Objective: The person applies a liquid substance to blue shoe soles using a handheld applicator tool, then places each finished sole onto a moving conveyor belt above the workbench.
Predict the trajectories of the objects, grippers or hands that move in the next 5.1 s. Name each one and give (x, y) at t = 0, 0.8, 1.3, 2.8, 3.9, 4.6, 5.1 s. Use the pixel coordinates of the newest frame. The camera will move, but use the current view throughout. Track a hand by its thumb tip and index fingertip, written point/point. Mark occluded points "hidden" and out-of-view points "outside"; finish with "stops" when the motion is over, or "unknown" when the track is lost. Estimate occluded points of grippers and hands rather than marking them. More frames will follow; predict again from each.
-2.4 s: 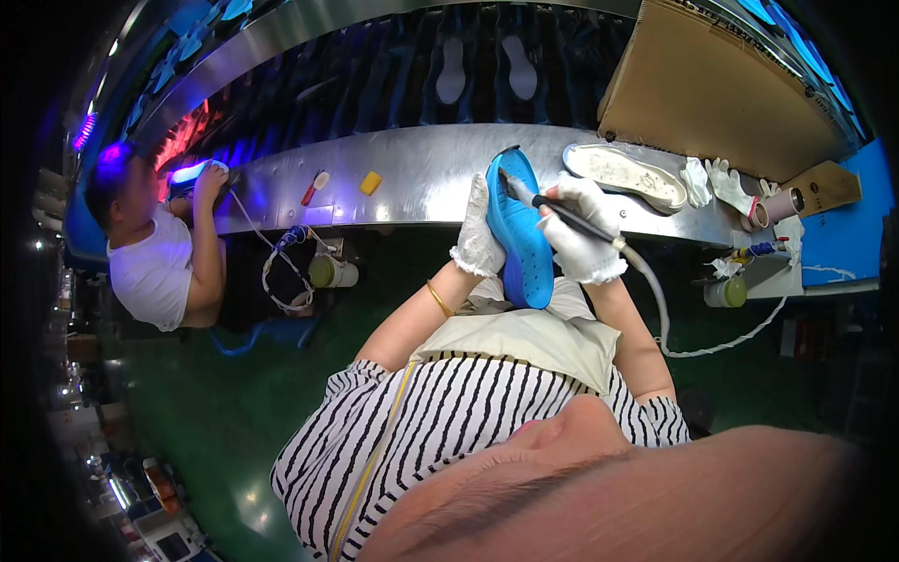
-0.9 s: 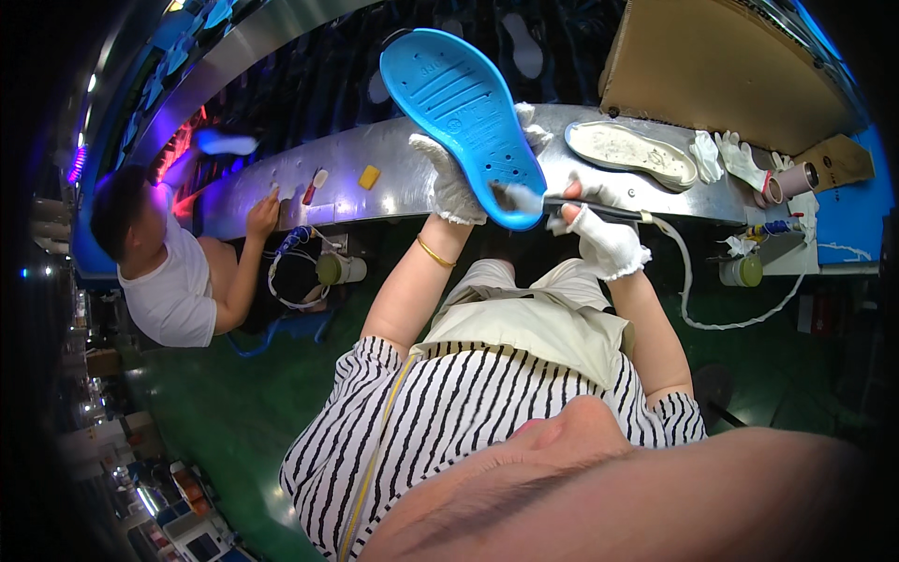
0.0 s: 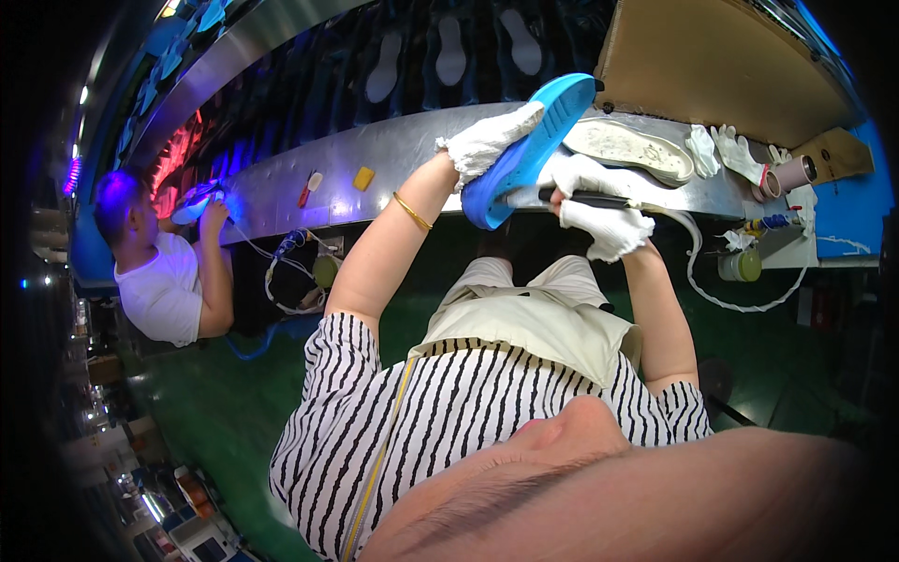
blue shoe sole: (528, 152) (463, 128) (536, 198) (504, 111) (541, 107) (561, 161) (551, 165)
black applicator brush with hose: (584, 200) (603, 171) (585, 197) (570, 217) (577, 213) (607, 200) (657, 145)
left hand: (540, 108)/(540, 121) (424, 73)/(499, 90) (502, 150)/(548, 150) (442, 130)/(517, 105) (474, 83)/(550, 94) (551, 118)/(564, 151) (515, 119)/(576, 149)
right hand: (559, 210)/(558, 200) (589, 182)/(594, 164) (562, 192)/(569, 174) (554, 218)/(553, 209) (563, 219)/(561, 205) (582, 216)/(577, 202) (646, 139)/(648, 130)

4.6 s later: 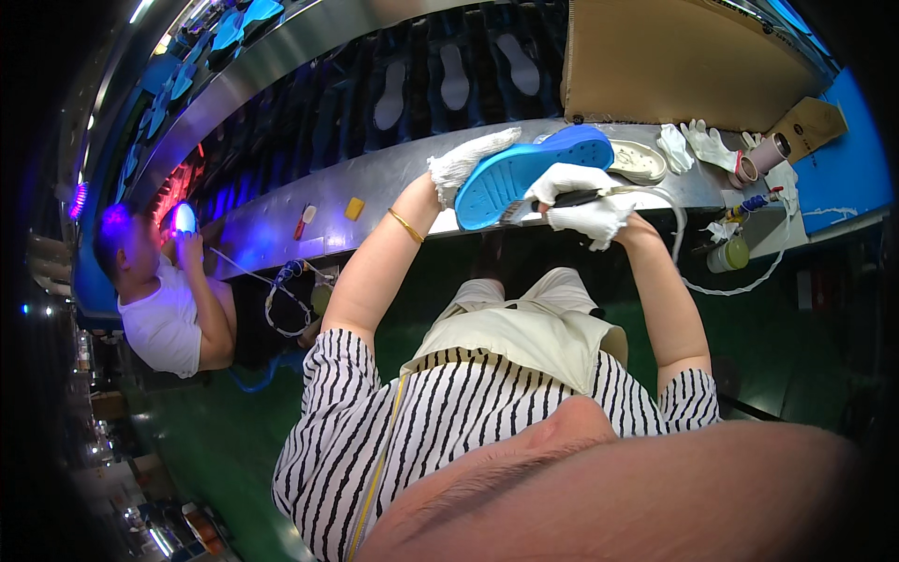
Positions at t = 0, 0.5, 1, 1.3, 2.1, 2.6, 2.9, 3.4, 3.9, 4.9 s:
blue shoe sole: (531, 171) (522, 177) (503, 155) (471, 74) outside outside outside outside outside hidden
blue shoe sole: hidden hidden outside outside outside outside outside outside (317, 138) (511, 227)
black applicator brush with hose: (573, 198) (617, 141) (578, 174) (630, 173) (630, 175) (617, 185) (615, 173) (585, 182) (598, 192) (536, 195)
left hand: (514, 131)/(531, 160) (482, 135)/(542, 157) (465, 132)/(508, 140) (396, 41)/(494, 54) outside (280, 18)/(263, 7) (274, 2)/(252, 6) outside (184, 91)/(238, 65) (454, 186)/(491, 167)
right hand: (552, 216)/(546, 204) (605, 137)/(606, 130) (565, 179)/(568, 171) (610, 180)/(618, 169) (614, 180)/(622, 168) (602, 192)/(608, 179) (600, 180)/(605, 168) (562, 187)/(566, 174) (576, 195)/(584, 182) (514, 199)/(521, 181)

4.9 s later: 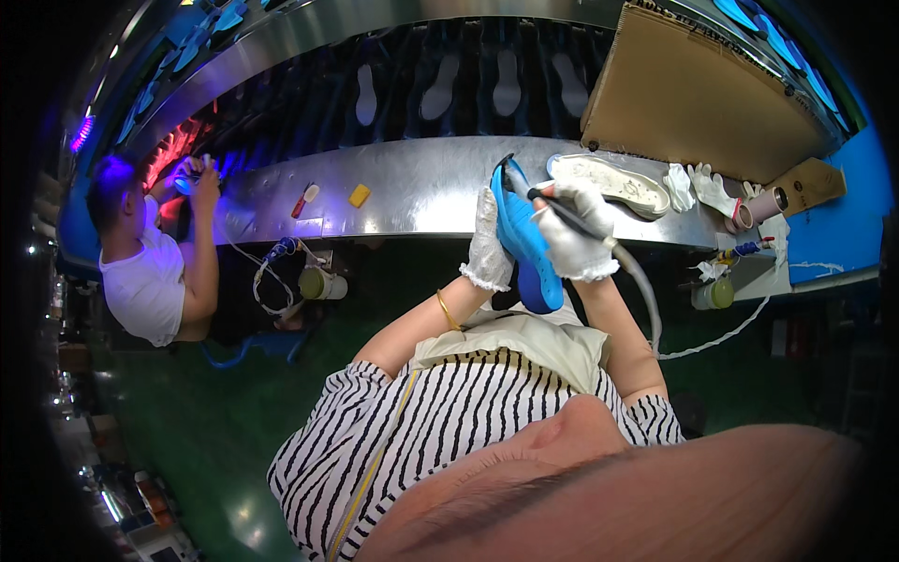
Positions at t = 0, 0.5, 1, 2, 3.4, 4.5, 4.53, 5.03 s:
blue shoe sole: (524, 235) (505, 234) (514, 234) (492, 144) (468, 134) (499, 191) (498, 190) (509, 165)
black applicator brush with hose: (558, 208) (553, 242) (561, 268) (552, 229) (594, 187) (548, 229) (544, 232) (576, 214)
left hand: (478, 186)/(513, 175) (458, 175)/(513, 182) (475, 206)/(528, 219) (437, 144)/(513, 133) (413, 81)/(477, 87) (454, 157)/(510, 156) (453, 155)/(509, 154) (441, 165)/(523, 155)
right hand: (536, 208)/(547, 192) (530, 248)/(533, 226) (545, 272)/(547, 262) (535, 239)/(535, 230) (580, 196)/(585, 184) (529, 237)/(530, 222) (525, 241)/(527, 226) (553, 217)/(557, 207)

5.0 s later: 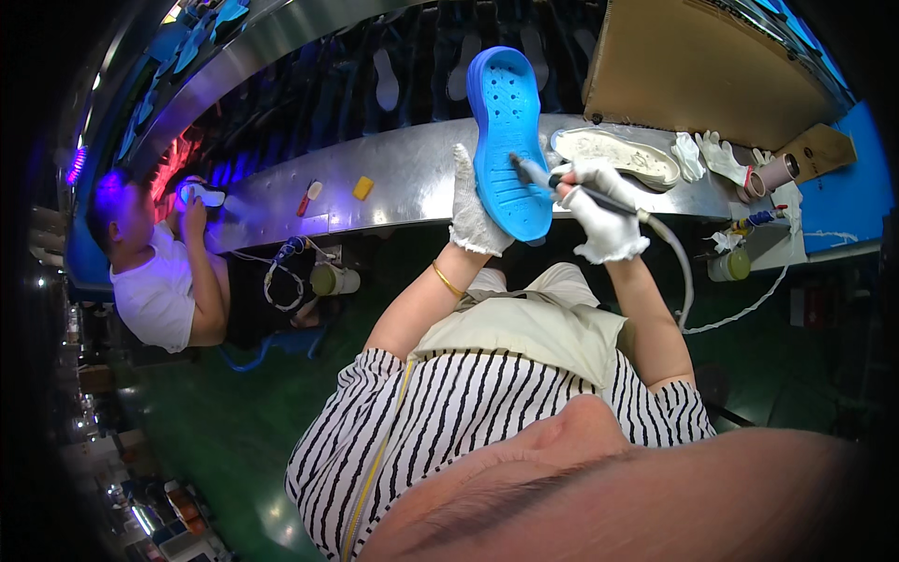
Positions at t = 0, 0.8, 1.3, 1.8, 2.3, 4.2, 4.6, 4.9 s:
blue shoe sole: (508, 143) (497, 117) (528, 109) (564, 150) (571, 157) (544, 1) outside outside
black applicator brush with hose: (582, 190) (566, 218) (567, 195) (589, 186) (602, 184) (665, 175) (664, 178) (654, 173)
left hand: (438, 150)/(522, 132) (429, 122)/(512, 101) (460, 95)/(517, 102) (538, 114)/(558, 142) (549, 118)/(563, 149) outside/(537, 1) outside outside
right hand: (558, 194)/(561, 183) (547, 225)/(543, 215) (552, 210)/(555, 194) (571, 202)/(571, 190) (583, 195)/(582, 186) (672, 170)/(676, 164) (666, 175)/(671, 165) (657, 171)/(662, 164)

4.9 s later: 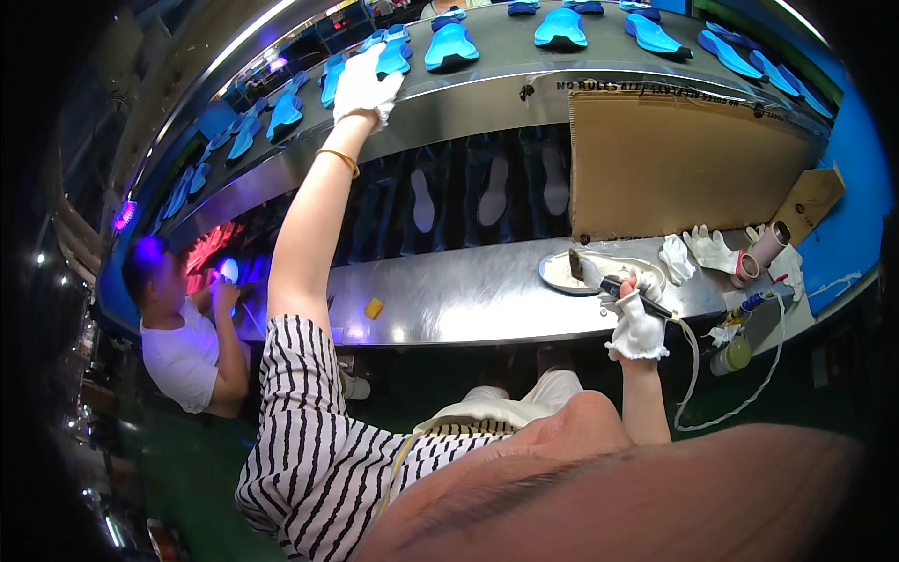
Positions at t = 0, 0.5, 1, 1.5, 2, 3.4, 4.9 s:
blue shoe sole: (392, 56) (413, 54) (371, 80) (376, 346) (454, 351) (486, 342) (490, 278)
black applicator brush with hose: (624, 289) (619, 295) (600, 295) (591, 309) (529, 303) (533, 358) (531, 335)
left hand: (396, 72)/(382, 46) (410, 77)/(414, 65) (378, 96)/(370, 77) (370, 207)/(383, 262) (408, 297)/(470, 287) (458, 320)/(506, 324) (486, 239)/(513, 258)
right hand: (626, 287)/(631, 278) (616, 290)/(621, 285) (590, 301)/(599, 289) (578, 308)/(586, 300) (513, 312)/(516, 300) (521, 360)/(524, 350) (516, 347)/(514, 334)

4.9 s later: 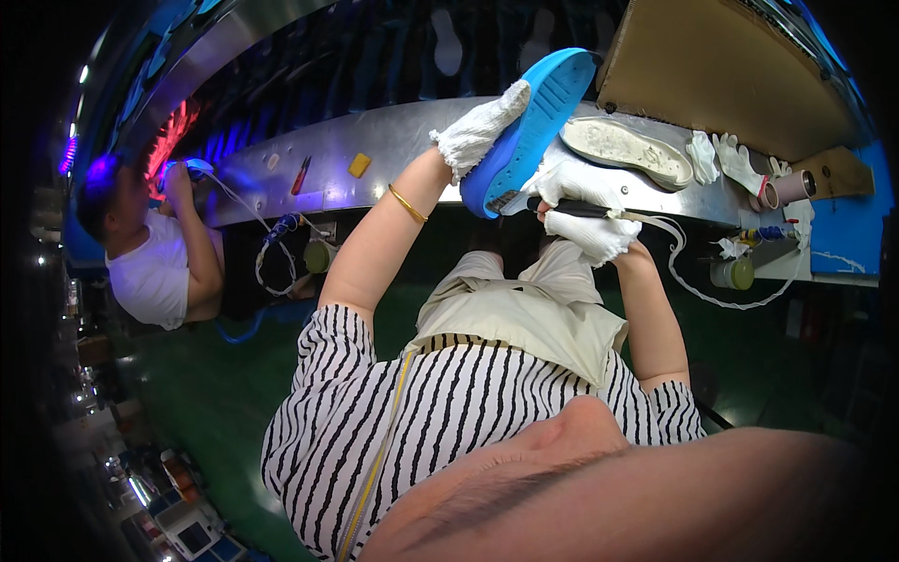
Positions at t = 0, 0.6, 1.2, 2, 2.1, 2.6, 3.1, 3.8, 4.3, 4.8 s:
blue shoe sole: (527, 133) (517, 141) (494, 219) (522, 202) (527, 199) (498, 169) (519, 144) (528, 91) (534, 88) (556, 106)
black applicator brush with hose: (566, 208) (588, 189) (598, 197) (595, 212) (591, 211) (555, 253) (592, 192) (572, 202) (574, 209) (574, 199)
left hand: (523, 87)/(541, 114) (524, 85)/(533, 110) (466, 156)/(529, 168) (480, 155)/(531, 153) (483, 150)/(539, 150) (446, 134)/(518, 128) (443, 123)/(531, 119) (464, 95)/(536, 87) (464, 83)/(544, 83) (490, 76)/(540, 100)
right hand: (547, 220)/(545, 204) (571, 198)/(572, 187) (588, 198)/(595, 184) (574, 203)/(585, 187) (565, 214)/(580, 196) (526, 261)/(530, 238) (573, 191)/(577, 179) (549, 204)/(549, 192) (558, 218)/(560, 212) (556, 207)/(558, 194)

